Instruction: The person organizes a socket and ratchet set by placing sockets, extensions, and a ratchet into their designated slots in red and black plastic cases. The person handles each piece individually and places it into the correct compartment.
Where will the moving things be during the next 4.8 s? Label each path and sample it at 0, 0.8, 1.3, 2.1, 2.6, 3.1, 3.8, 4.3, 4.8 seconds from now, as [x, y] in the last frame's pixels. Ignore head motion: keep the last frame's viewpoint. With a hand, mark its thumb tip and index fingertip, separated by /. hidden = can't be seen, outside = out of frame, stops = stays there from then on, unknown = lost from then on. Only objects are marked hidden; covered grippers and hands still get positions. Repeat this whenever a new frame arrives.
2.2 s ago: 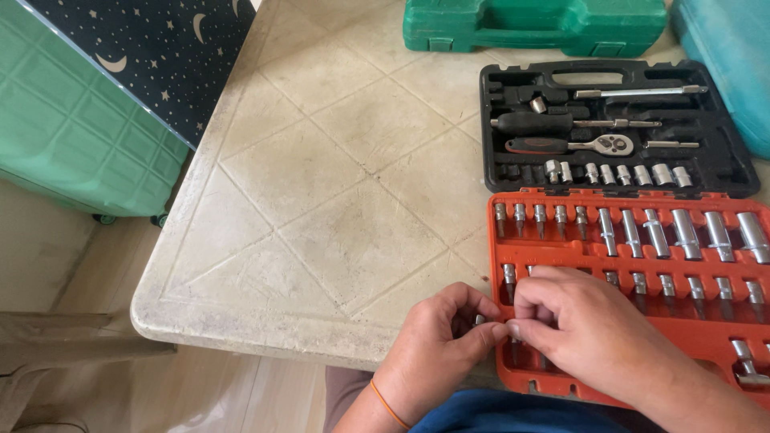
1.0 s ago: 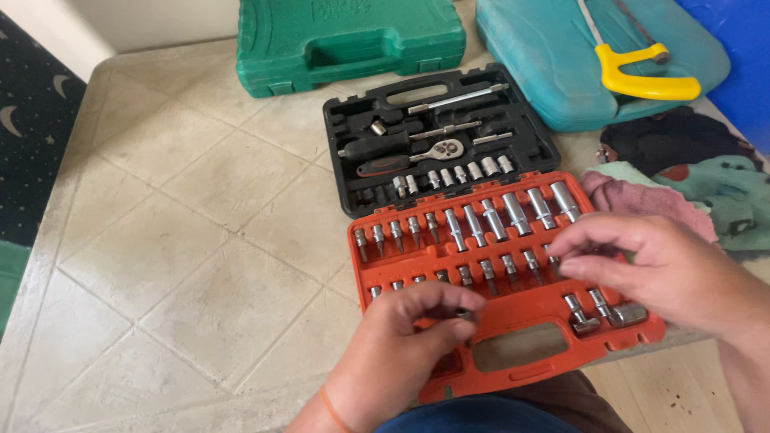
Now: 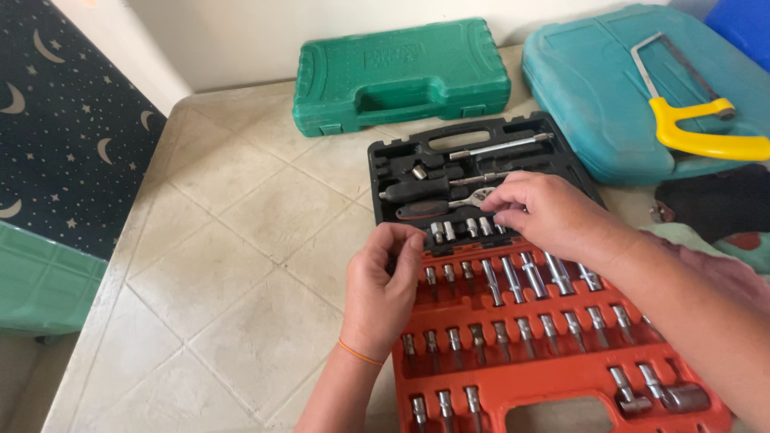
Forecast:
small chrome bit socket: [472, 227] [490, 213] [502, 203] [679, 369] [672, 352] hidden hidden hidden [684, 371]
large steel socket: [686, 398] [686, 398] [686, 398] [686, 398] [686, 398] hidden hidden hidden [643, 358]
left hand: [418, 240]/[421, 247] [404, 246]/[401, 245] [407, 247]/[404, 246] [462, 270]/[458, 267] [609, 361]/[595, 353] [677, 398]/[668, 394] [715, 400]/[721, 392] [703, 402]/[688, 390] [630, 371]/[650, 341]
right hand: [495, 220]/[487, 211] [468, 229]/[470, 220] [503, 201]/[494, 192] [652, 349]/[665, 353] [662, 351]/[672, 349] [683, 353]/[697, 360] [691, 352]/[686, 344] [691, 362]/[687, 348] [666, 346]/[702, 361]

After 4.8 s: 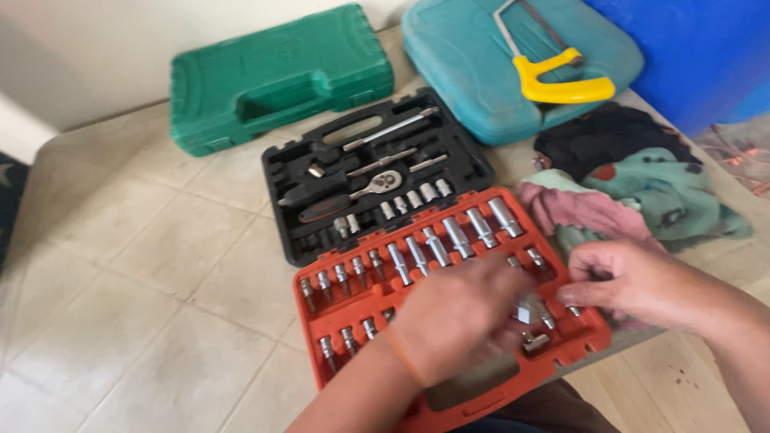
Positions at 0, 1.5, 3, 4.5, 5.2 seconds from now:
large steel socket: [525, 313] [476, 274] [447, 146] [374, 204] [381, 210]
left hand: [514, 329]/[523, 297] [482, 296]/[458, 271] [323, 234]/[321, 218] [311, 231]/[312, 205] [315, 229]/[311, 214]
right hand: [556, 291]/[585, 296] [484, 281]/[464, 261] [449, 163]/[438, 143] [369, 220]/[365, 205] [378, 198]/[371, 197]

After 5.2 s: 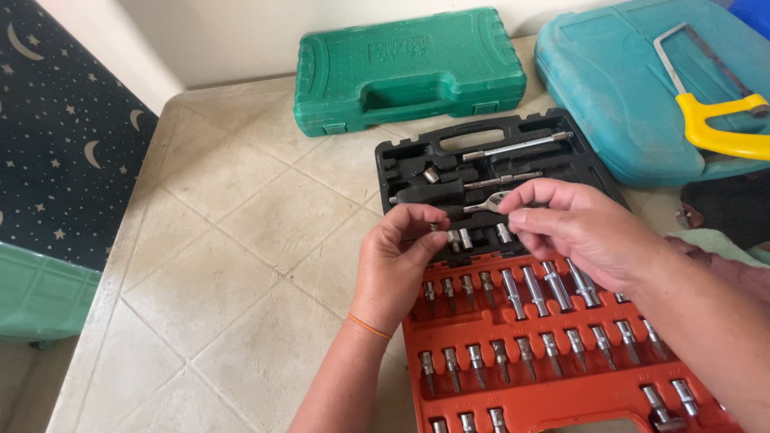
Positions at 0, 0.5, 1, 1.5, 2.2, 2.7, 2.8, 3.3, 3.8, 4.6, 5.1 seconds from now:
large steel socket: [509, 229] [521, 237] [568, 308] [761, 365] outside [769, 388] [753, 399] [724, 412] [728, 411] [752, 410] [740, 410]
small steel socket adapter: [436, 227] [468, 239] [519, 333] [683, 376] [704, 382] [689, 337] hidden hidden hidden hidden hidden
left hand: [442, 236]/[441, 220] [446, 227]/[449, 216] [441, 228]/[446, 218] [470, 247]/[473, 237] [697, 401]/[698, 360] [685, 348]/[699, 344] [687, 347]/[698, 343] [697, 359]/[703, 350] [698, 419]/[701, 422] outside/[719, 417] outside/[729, 426]
right hand: [516, 218]/[502, 214] [478, 251]/[479, 240] [535, 341]/[532, 326] [708, 387]/[709, 377] [726, 392]/[732, 380] [757, 411]/[721, 368] [756, 426]/[731, 383] [740, 429]/[751, 419] outside/[739, 402] outside/[755, 398] outside/[753, 407]

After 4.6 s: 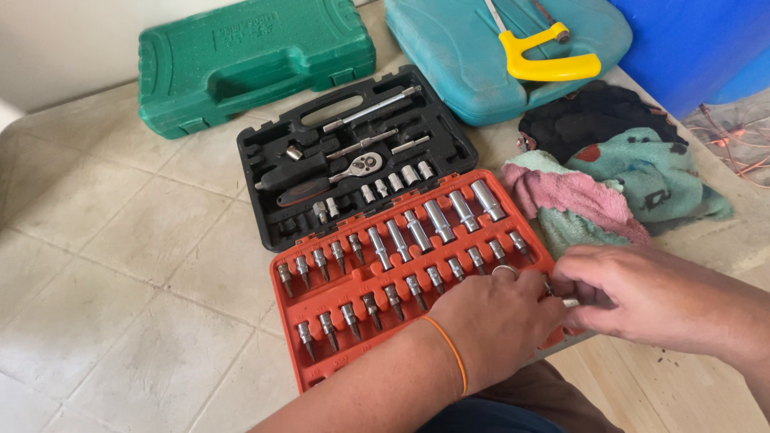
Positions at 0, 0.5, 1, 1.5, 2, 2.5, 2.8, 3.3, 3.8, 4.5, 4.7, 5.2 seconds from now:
large steel socket: [568, 303] [566, 305] [570, 296] [584, 292] [592, 310] [584, 300] [555, 312] [554, 312] [544, 310] [552, 313] stops
left hand: [540, 340]/[539, 316] [529, 339]/[540, 321] [518, 288]/[533, 273] [535, 294]/[541, 279] [572, 317]/[549, 296] [555, 300]/[544, 292] [538, 286]/[542, 279] [542, 305]/[548, 286] [537, 306]/[548, 291] [535, 307]/[537, 293] [535, 317]/[528, 300] [546, 326]/[531, 299]
right hand: [570, 322]/[570, 292] [566, 327]/[576, 300] [571, 313]/[576, 289] [588, 309]/[588, 287] [588, 328]/[592, 301] [576, 322]/[593, 299] [559, 320]/[568, 307] [553, 321]/[579, 296] [538, 322]/[569, 280] [547, 308]/[560, 281] [549, 296]/[565, 286] [548, 305]/[566, 289]

